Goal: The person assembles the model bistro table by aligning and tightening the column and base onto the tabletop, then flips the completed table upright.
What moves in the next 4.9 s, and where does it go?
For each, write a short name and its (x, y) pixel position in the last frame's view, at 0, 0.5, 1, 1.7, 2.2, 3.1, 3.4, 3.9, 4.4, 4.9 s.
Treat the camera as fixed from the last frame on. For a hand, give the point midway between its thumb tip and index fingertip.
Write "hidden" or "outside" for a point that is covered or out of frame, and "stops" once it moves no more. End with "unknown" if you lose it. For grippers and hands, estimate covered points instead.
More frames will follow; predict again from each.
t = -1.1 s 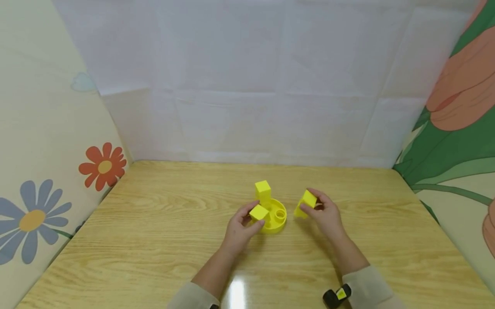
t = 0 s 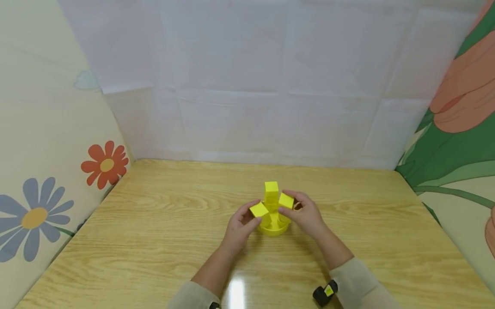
right hand: (264, 198) (261, 199) (264, 197) (269, 195) (273, 198) (277, 199) (279, 201) (277, 207) (272, 209) (276, 208)

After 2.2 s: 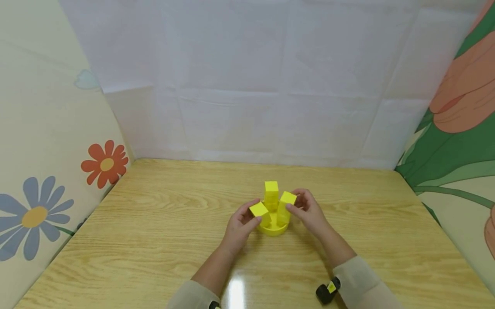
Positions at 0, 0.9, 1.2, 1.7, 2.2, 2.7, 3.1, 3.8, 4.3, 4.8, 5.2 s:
right hand: (273, 198) (277, 198) (279, 201) (277, 206) (272, 209) (276, 207) (268, 210) (261, 204) (264, 203) (263, 198) (264, 198)

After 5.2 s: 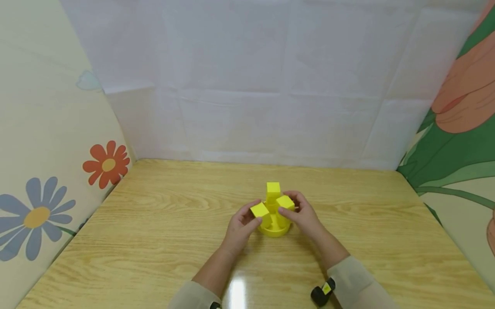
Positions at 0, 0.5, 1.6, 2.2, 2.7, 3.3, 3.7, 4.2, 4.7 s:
right hand: (265, 198) (268, 199) (274, 201) (276, 204) (275, 207) (275, 206) (273, 207) stops

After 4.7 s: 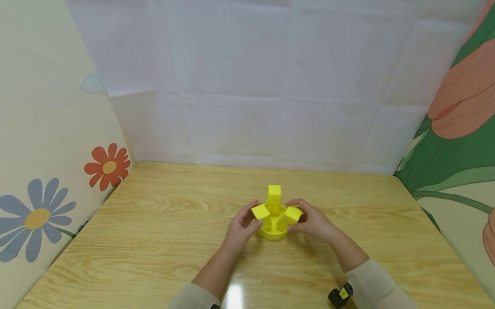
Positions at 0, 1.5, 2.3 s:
yellow round tabletop with two legs attached: (273, 221) (265, 206) (277, 207)
yellow square table leg with threaded tip: (289, 218) (284, 219) (267, 234)
left hand: (244, 210) (245, 207) (260, 204)
right hand: (271, 213) (283, 203) (267, 195)

